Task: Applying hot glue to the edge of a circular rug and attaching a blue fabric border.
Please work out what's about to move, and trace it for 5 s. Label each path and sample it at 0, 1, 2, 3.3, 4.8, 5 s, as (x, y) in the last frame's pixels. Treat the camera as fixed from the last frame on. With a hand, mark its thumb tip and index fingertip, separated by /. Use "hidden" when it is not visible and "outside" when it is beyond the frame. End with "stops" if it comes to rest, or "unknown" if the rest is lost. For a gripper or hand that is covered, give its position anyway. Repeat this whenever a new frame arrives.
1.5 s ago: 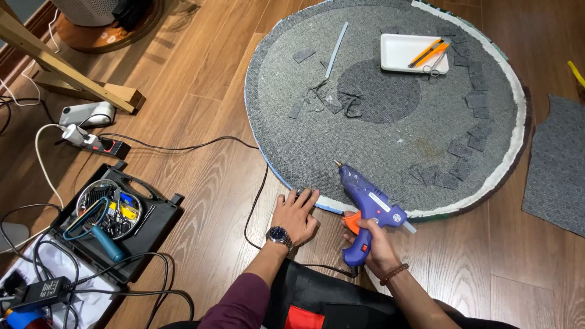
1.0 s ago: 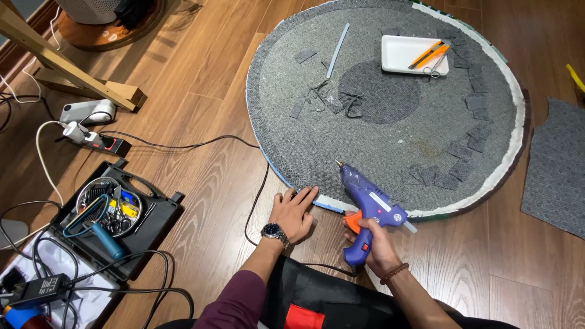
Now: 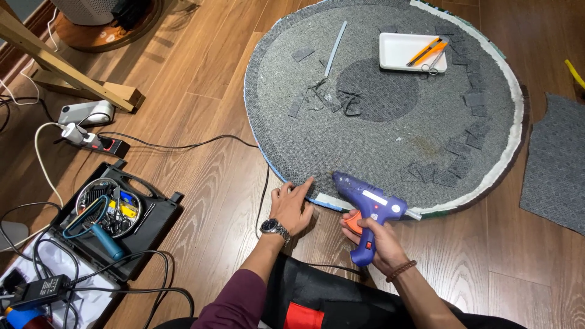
left hand: (308, 205)/(311, 176) (311, 192)/(315, 175) stops
right hand: (357, 221)/(350, 214) (367, 209)/(353, 223) (367, 210)/(353, 223) (364, 207)/(354, 221) (366, 211)/(357, 224) (367, 212)/(360, 224)

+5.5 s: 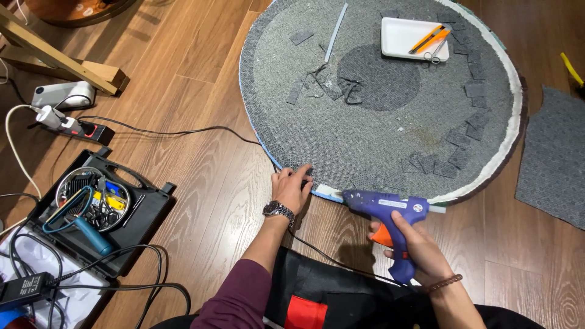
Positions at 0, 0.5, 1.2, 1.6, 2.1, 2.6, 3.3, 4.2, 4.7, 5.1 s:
purple hot glue gun with orange trigger: (394, 212) (388, 217) (383, 220) (384, 221) (388, 220) (394, 220) (391, 223) stops
small grey fabric patch: hidden (305, 178) (302, 176) (307, 173) (308, 174) (308, 173) (308, 174) (350, 177) (331, 190) (328, 190)
left hand: (311, 182)/(311, 164) (312, 181)/(310, 164) (311, 178)/(307, 162) (312, 178)/(310, 166) (312, 180)/(311, 166) (312, 180)/(310, 166) (311, 180)/(309, 167) (303, 176)/(299, 172) (304, 183)/(294, 188) (305, 186)/(295, 192)
right hand: (392, 212)/(377, 214) (387, 217)/(385, 228) (392, 212)/(410, 245) (366, 195)/(371, 184) (372, 229)/(383, 202) (382, 227)/(393, 201) (376, 232)/(387, 207) (352, 173)/(352, 170) (332, 187)/(333, 184) (330, 187)/(331, 185)

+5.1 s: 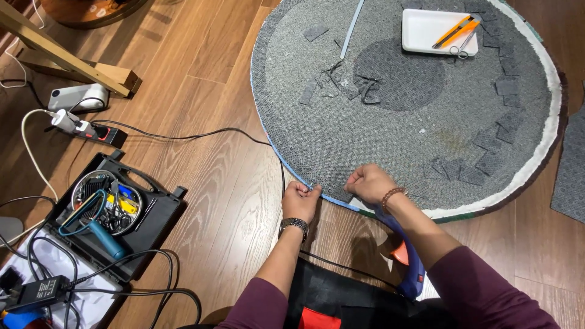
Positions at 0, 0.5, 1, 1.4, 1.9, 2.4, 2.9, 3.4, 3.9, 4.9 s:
left hand: (319, 189)/(307, 195) (329, 191)/(312, 196) (332, 194)/(310, 193) (328, 190)/(309, 193) stops
right hand: (345, 191)/(346, 189) (343, 191)/(345, 191) (343, 194)/(346, 192) (338, 208)/(336, 192) (337, 220)/(334, 197) (339, 223)/(333, 194) (340, 225)/(332, 195) (342, 223)/(333, 193) (338, 222)/(329, 193) (334, 226)/(331, 197)

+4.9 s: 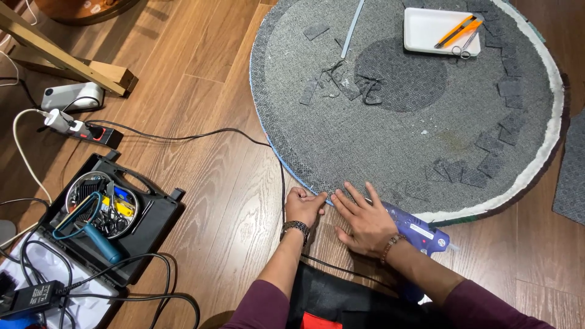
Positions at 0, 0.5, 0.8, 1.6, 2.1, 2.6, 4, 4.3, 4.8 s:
right hand: (335, 228)/(331, 198) (338, 227)/(335, 196) (337, 227)/(335, 196) (333, 226)/(331, 196) (336, 227)/(329, 196) (340, 229)/(329, 196) (342, 224)/(331, 194) (340, 225)/(330, 195) (343, 213)/(333, 185)

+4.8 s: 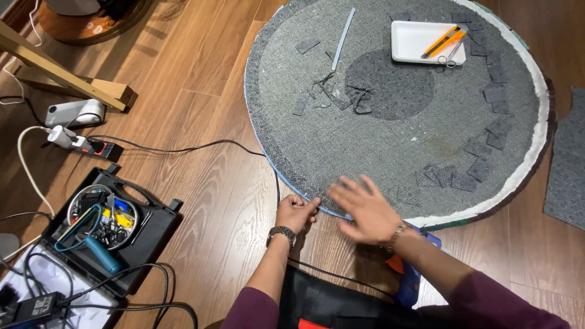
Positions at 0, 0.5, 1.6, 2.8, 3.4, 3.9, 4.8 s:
purple hot glue gun with orange trigger: (410, 244) (407, 237) (433, 229) (388, 220) (389, 220) (389, 219) (390, 215)
left hand: (321, 200)/(305, 204) (348, 208)/(338, 201) (344, 214)/(344, 197) (319, 194)/(316, 187) stops
right hand: (337, 221)/(327, 193) (413, 262)/(424, 273) (423, 262)/(413, 239) (384, 220)/(373, 238) (385, 220)/(379, 235) (385, 220)/(388, 226) (371, 212)/(377, 232)

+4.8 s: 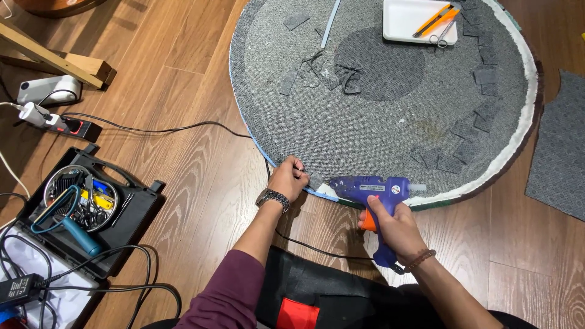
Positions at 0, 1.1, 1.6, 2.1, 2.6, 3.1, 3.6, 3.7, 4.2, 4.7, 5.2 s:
purple hot glue gun with orange trigger: (376, 196) (370, 197) (373, 194) (372, 190) (366, 193) (362, 194) (360, 192) (360, 191) (363, 189) stops
right hand: (356, 192)/(362, 213) (354, 195)/(363, 215) (358, 193)/(361, 212) (359, 188)/(356, 207) (347, 193)/(354, 215) (346, 198)/(355, 219) (341, 194)/(346, 214) (340, 193)/(345, 213) (344, 191)/(349, 211) stops

